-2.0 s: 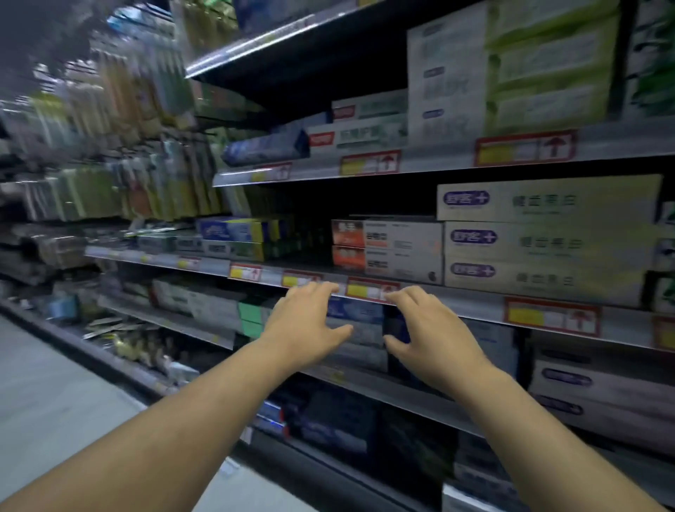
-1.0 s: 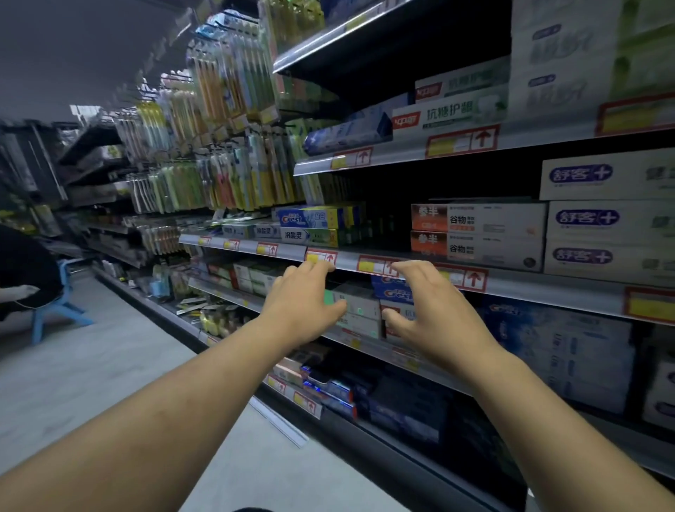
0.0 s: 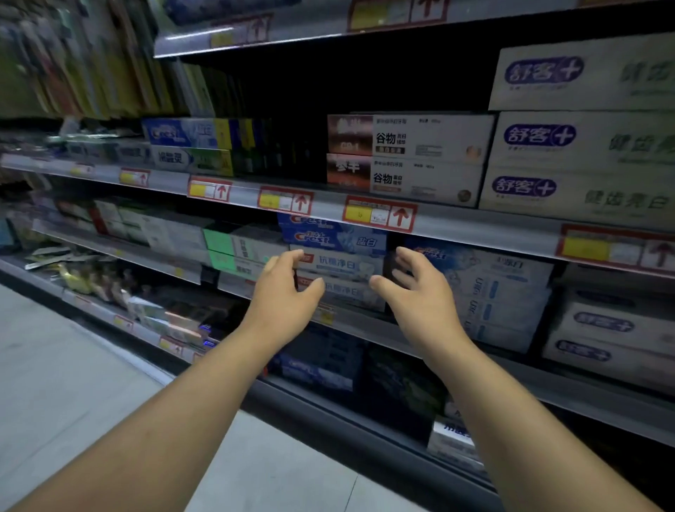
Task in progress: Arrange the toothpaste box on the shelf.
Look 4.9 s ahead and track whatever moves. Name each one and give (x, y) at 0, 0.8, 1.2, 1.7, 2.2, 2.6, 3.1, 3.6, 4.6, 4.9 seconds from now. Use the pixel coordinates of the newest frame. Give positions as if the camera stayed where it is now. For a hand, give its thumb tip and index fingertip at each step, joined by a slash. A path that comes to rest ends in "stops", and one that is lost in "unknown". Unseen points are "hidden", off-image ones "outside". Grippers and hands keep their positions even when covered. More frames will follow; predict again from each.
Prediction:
blue Crest toothpaste box: (332, 225) (332, 225) (326, 222) (317, 231) (310, 271) (312, 323) (317, 414) (310, 400) (307, 384) (307, 382)
left hand: (320, 275)/(301, 247) (295, 237)/(272, 213) (291, 235)/(267, 218) (274, 235)/(262, 215) (254, 279)/(251, 264) (253, 328)/(258, 311) (268, 406)/(275, 400) (268, 395)/(277, 386) (283, 394)/(274, 370) (283, 397)/(273, 381)
right hand: (373, 273)/(398, 241) (347, 259)/(371, 238) (337, 257)/(365, 231) (346, 262)/(371, 226) (358, 307)/(371, 269) (367, 357)/(366, 322) (349, 429)/(357, 428) (338, 424)/(342, 418) (331, 412)/(338, 401) (339, 412)/(352, 394)

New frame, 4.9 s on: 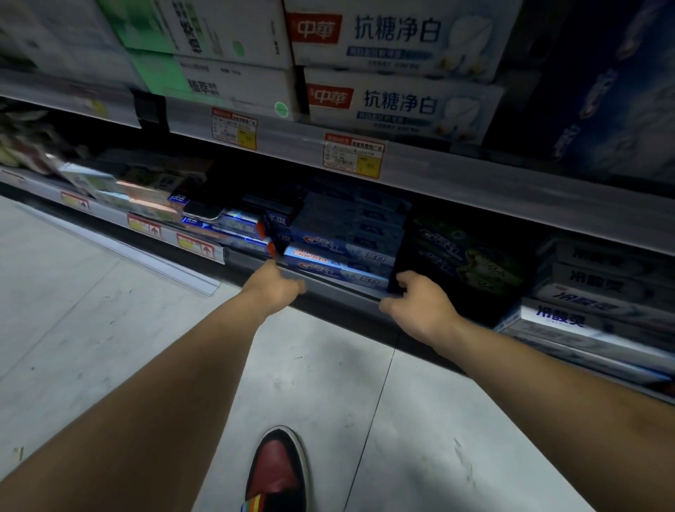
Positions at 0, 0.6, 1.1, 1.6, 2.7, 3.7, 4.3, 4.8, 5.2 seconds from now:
blue Crest toothpaste box: outside outside outside outside (323, 276) (335, 257) stops
left hand: (302, 284)/(285, 264) (369, 171)/(348, 149) outside outside (260, 273)/(265, 268) (301, 268)/(290, 244) (344, 186)/(296, 145) (383, 91)/(338, 40) (369, 48)/outside
right hand: (383, 301)/(396, 276) (459, 177)/(494, 99) (477, 42)/(499, 9) (483, 24)/outside (368, 316)/(363, 300) (366, 287)/(372, 277) (409, 250)/(439, 188) (497, 113)/(558, 37) (490, 90)/(545, 19)

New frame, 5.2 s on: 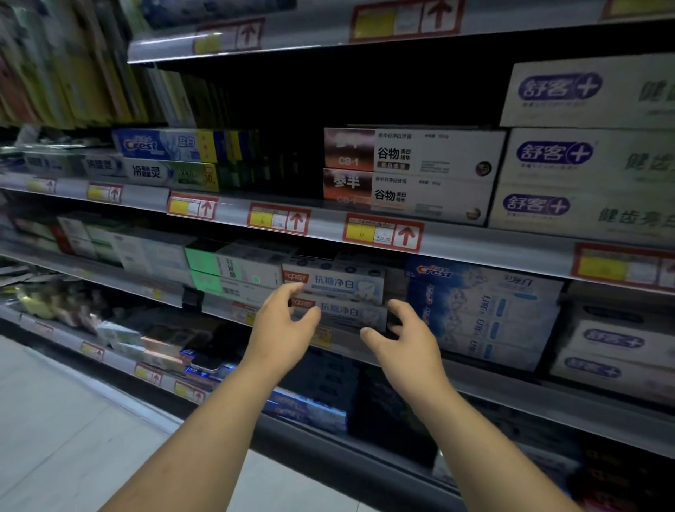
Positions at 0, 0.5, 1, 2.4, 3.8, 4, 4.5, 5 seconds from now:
white and blue Zhonghua toothpaste box: (333, 282) (338, 282) (333, 280) (350, 275) (289, 256) (264, 218) (249, 180) (260, 172)
left hand: (317, 302)/(305, 277) (315, 299)/(307, 286) (306, 299)/(299, 273) (285, 269)/(273, 240) (205, 247)/(215, 231) (185, 208)/(191, 189) (204, 181)/(193, 157) (220, 184)/(206, 160)
right hand: (363, 324)/(388, 292) (353, 309)/(367, 302) (361, 312)/(374, 297) (419, 301)/(421, 260) (344, 279)/(359, 233) (313, 247)/(326, 203) (296, 196)/(300, 160) (294, 194)/(307, 173)

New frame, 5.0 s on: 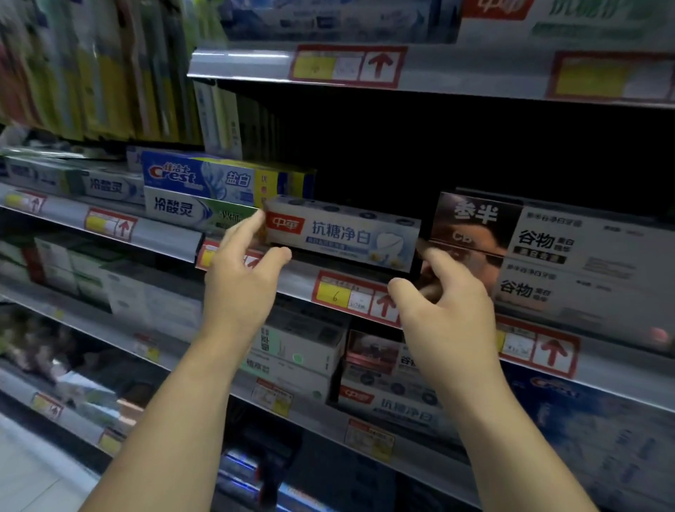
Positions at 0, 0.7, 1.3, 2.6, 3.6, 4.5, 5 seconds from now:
white and blue Zhonghua toothpaste box: (392, 406) (392, 406) (392, 406) (337, 322) (351, 195) stops
left hand: (287, 244)/(268, 208) (337, 331)/(333, 296) (372, 451)/(346, 395) (206, 313)/(233, 311) (259, 205)/(266, 184) (470, 293)/(451, 237) (502, 274)/(453, 218)
right hand: (399, 276)/(408, 245) (429, 362)/(432, 306) (449, 473)/(473, 434) (447, 428)/(446, 332) (391, 281)/(421, 209) (612, 327)/(648, 267) outside

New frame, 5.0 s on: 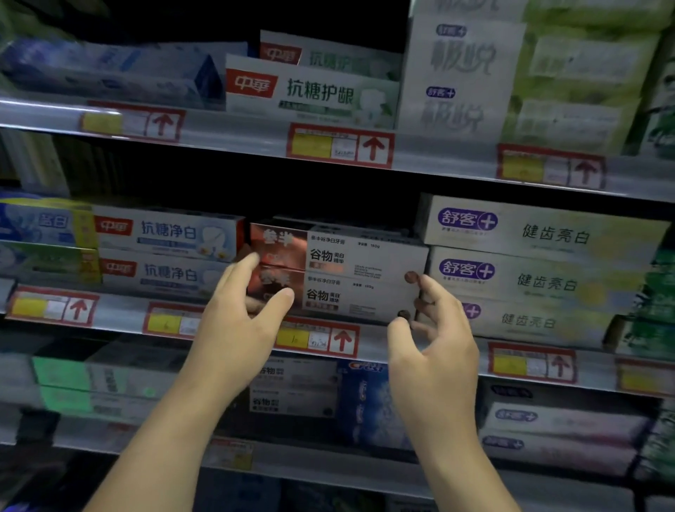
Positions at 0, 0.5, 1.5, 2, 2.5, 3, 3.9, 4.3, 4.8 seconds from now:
white and rose-gold CB-1 toothpaste box: (337, 252) (338, 257) (333, 256) (320, 276) (293, 279) (287, 322) (251, 441) (258, 426) (266, 434)
cream toothpaste box with purple logo: (546, 230) (546, 230) (546, 230) (520, 256) hidden hidden outside stops
left hand: (286, 287)/(254, 245) (284, 281)/(254, 244) (270, 287)/(244, 244) (278, 302)/(244, 263) (229, 297)/(213, 264) (209, 330)/(187, 304) (188, 460)/(182, 427) (205, 441)/(174, 402) (206, 442)/(186, 411)
right hand: (397, 316)/(416, 268) (389, 317)/(410, 274) (340, 299)/(363, 233) (348, 298)/(350, 260) (379, 287)/(399, 246) (377, 321)/(398, 286) (328, 455)/(338, 410) (317, 442)/(345, 403) (310, 449)/(328, 414)

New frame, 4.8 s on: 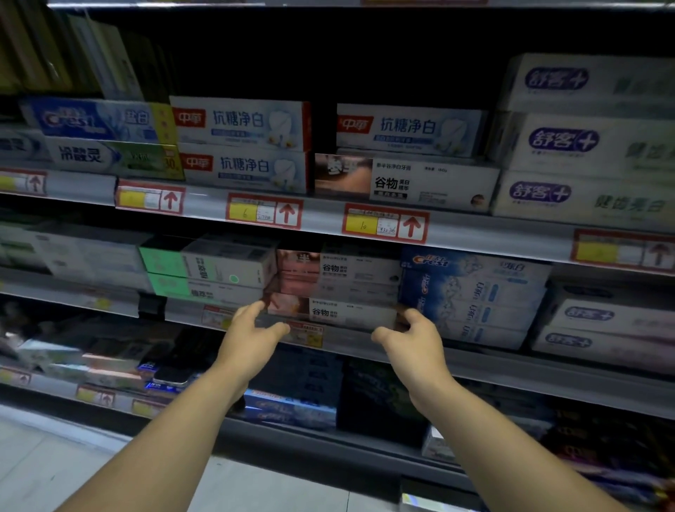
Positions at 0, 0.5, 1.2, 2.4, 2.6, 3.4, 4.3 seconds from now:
white and rose-gold CB-1 toothpaste box: (405, 183) (405, 183) (398, 182) (339, 264) (328, 282) (328, 299) (331, 285)
left hand: (285, 319)/(265, 297) (311, 231)/(313, 187) (381, 197)/(365, 157) (278, 262)/(263, 238) (264, 266)/(273, 264) (263, 297)/(255, 280) (283, 310)/(269, 282)
right hand: (376, 328)/(391, 305) (417, 208)/(428, 173) (433, 205)/(438, 166) (383, 266)/(395, 205) (387, 283)/(403, 252) (397, 324)/(395, 296) (391, 321)/(406, 296)

